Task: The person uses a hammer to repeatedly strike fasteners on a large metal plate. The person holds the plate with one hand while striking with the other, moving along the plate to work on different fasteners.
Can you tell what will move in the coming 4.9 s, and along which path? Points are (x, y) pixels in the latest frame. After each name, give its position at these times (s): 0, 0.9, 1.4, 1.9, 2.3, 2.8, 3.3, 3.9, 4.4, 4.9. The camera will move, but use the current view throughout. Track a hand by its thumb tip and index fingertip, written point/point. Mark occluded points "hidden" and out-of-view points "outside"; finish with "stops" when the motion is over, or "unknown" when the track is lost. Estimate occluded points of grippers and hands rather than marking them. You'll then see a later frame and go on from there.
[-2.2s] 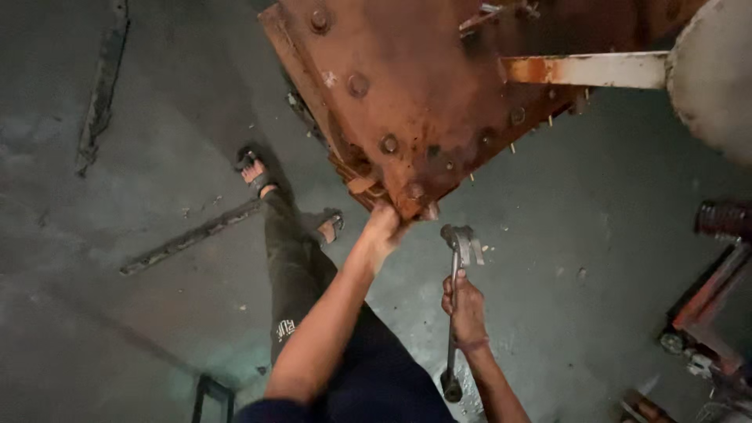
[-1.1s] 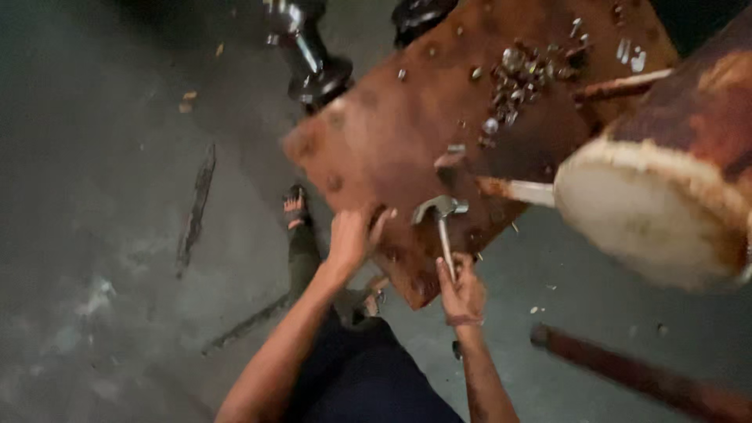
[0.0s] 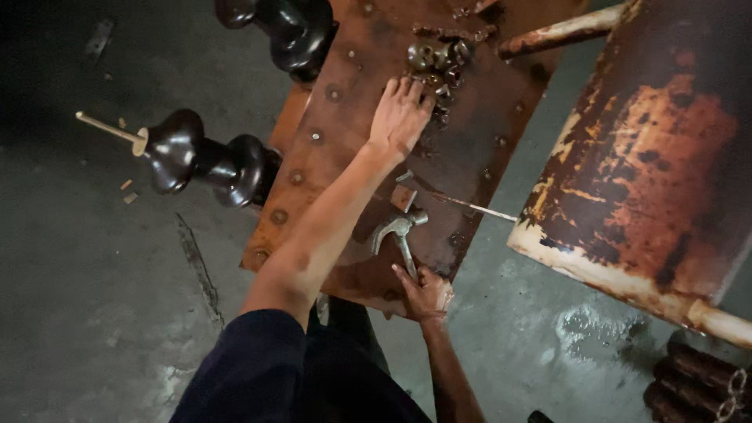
steel claw hammer: (410, 263) (433, 257) (434, 247) (427, 243) (422, 240) (419, 248) (419, 253) (421, 253) (426, 243) (426, 245)
left hand: (416, 113)/(425, 94) (403, 190)/(403, 178) (310, 203)/(308, 199) (289, 176)/(284, 178) (273, 192)/(256, 184) (275, 198)/(268, 190) (281, 198)/(272, 191) (289, 207)/(278, 195) (298, 207)/(281, 192) (301, 211)/(283, 194)
right hand: (398, 266)/(417, 284) (418, 261)/(433, 268) (417, 247)/(437, 261) unknown

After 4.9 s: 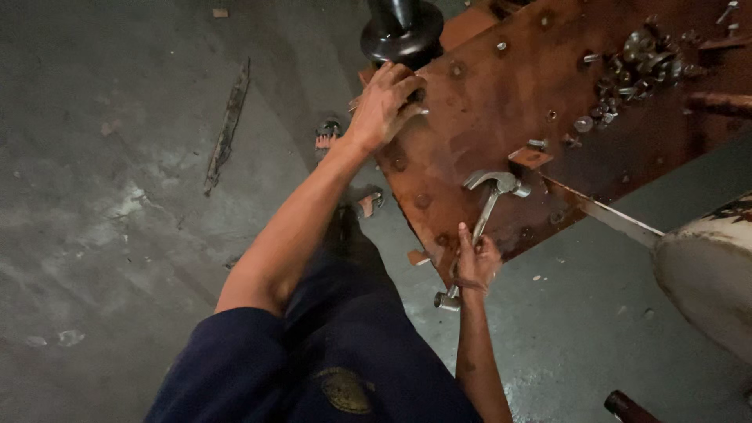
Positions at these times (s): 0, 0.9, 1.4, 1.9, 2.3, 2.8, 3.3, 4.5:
steel claw hammer: (479, 228) (499, 165) (520, 179) (551, 161) (497, 212) (492, 230) (481, 242) (440, 188)
left hand: (422, 110)/(422, 82) (457, 244)/(461, 259) (458, 243)/(480, 246) (346, 146)/(357, 149) (405, 120)/(425, 99) (417, 145)/(432, 132) (408, 137)/(417, 133) (484, 89)/(480, 82)
right hand: (462, 226)/(465, 247) (503, 183)/(478, 197) (474, 161)/(460, 189) (522, 183)/(509, 178) (492, 221)/(490, 237) (494, 234)/(481, 257) (481, 236)/(472, 262) (441, 189)/(438, 210)

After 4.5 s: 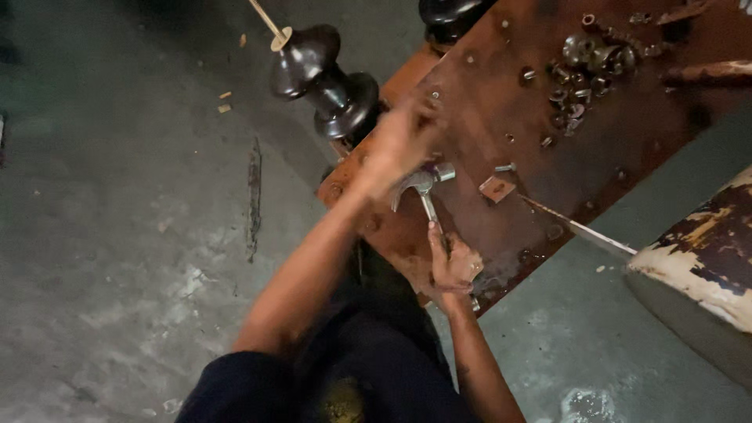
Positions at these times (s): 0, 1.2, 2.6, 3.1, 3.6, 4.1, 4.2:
steel claw hammer: (435, 223) (432, 220) (439, 217) (487, 200) (519, 180) (466, 169) (500, 172)
left hand: (444, 128)/(439, 121) (399, 123)/(398, 107) (398, 134)/(398, 112) (460, 262)/(474, 254) (478, 254)/(494, 250) (464, 233)/(478, 231) (479, 246)/(489, 243)
right hand: (433, 226)/(440, 244) (432, 224)/(443, 247) (438, 221)/(450, 245) (495, 216)/(469, 225) (463, 200)/(473, 204) (482, 172)/(471, 194) (493, 192)/(488, 194)

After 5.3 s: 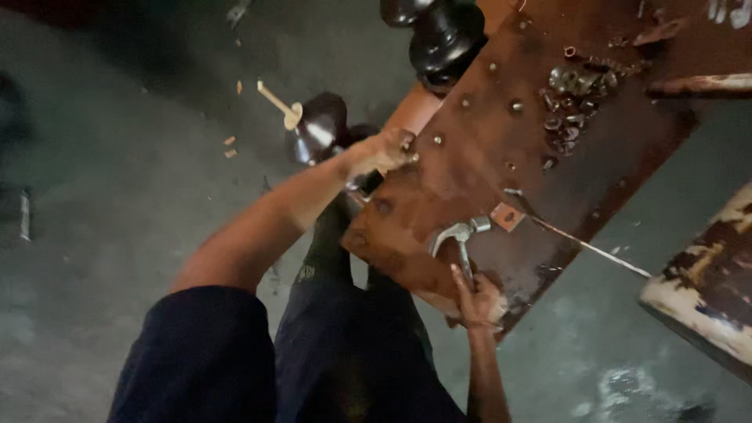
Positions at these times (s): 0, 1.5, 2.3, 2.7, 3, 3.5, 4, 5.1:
steel claw hammer: (468, 273) (440, 308) (437, 297) (440, 295) (443, 293) (450, 285) (458, 275) (460, 278)
left hand: (414, 155)/(411, 151) (361, 198)/(368, 199) (537, 175)/(545, 175) unknown
right hand: (455, 271)/(465, 282) (432, 293)/(443, 317) (429, 285)/(445, 304) (433, 279)/(442, 311) (436, 279)/(449, 303) (441, 273)/(450, 299) (449, 261)/(459, 286) (453, 264)/(460, 287)

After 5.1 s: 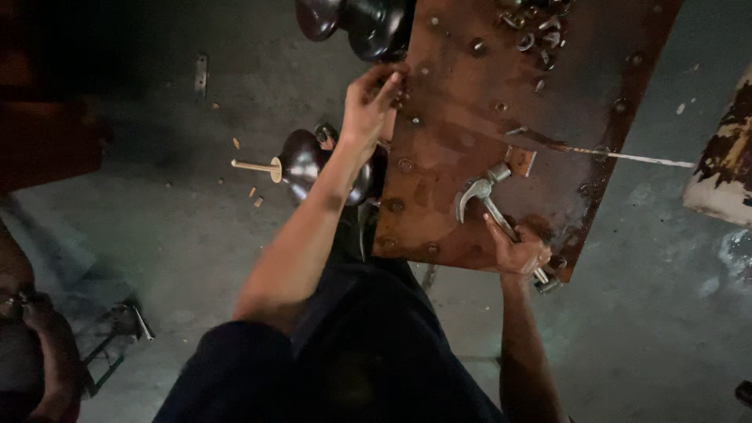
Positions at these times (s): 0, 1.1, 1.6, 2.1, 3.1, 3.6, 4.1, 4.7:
steel claw hammer: (503, 224) (469, 174) (465, 173) (480, 197) (468, 240) (467, 242) (466, 212) (465, 195)
left hand: (399, 75)/(407, 74) (403, 105)/(418, 96) (417, 120)/(436, 111) (416, 133)/(430, 131) (409, 153)/(412, 160) (391, 131)/(391, 142) (433, 114)/(446, 91) (416, 123)/(425, 107)
right hand: (490, 215)/(507, 233) (472, 174)/(462, 205) (467, 176)/(460, 211) (482, 207)/(477, 220) (469, 236)/(467, 243) (466, 238)/(467, 245) (468, 212)/(457, 237) (469, 194)/(461, 227)

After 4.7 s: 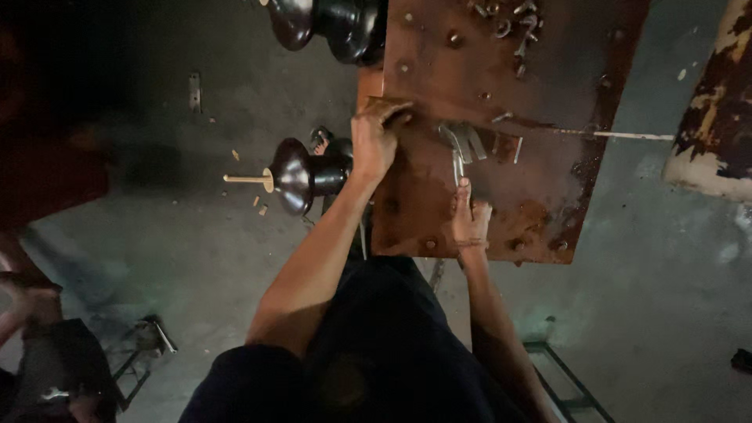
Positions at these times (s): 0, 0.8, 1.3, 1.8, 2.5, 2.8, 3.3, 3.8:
steel claw hammer: (461, 182) (462, 171) (451, 165) (472, 196) (458, 193) (460, 192) (462, 189) (468, 185)
left hand: (402, 118)/(409, 100) (405, 120)/(400, 95) (378, 98)/(387, 87) (377, 90)/(382, 93) (441, 51)/(442, 46) (420, 56)/(416, 39) (399, 73)/(399, 60) (414, 79)/(408, 61)
right hand: (464, 181)/(460, 215) (469, 170)/(461, 199) (450, 163)/(447, 201) (465, 194)/(480, 210) (448, 186)/(465, 196) (450, 185)/(466, 191) (450, 184)/(469, 198) (452, 187)/(473, 200)

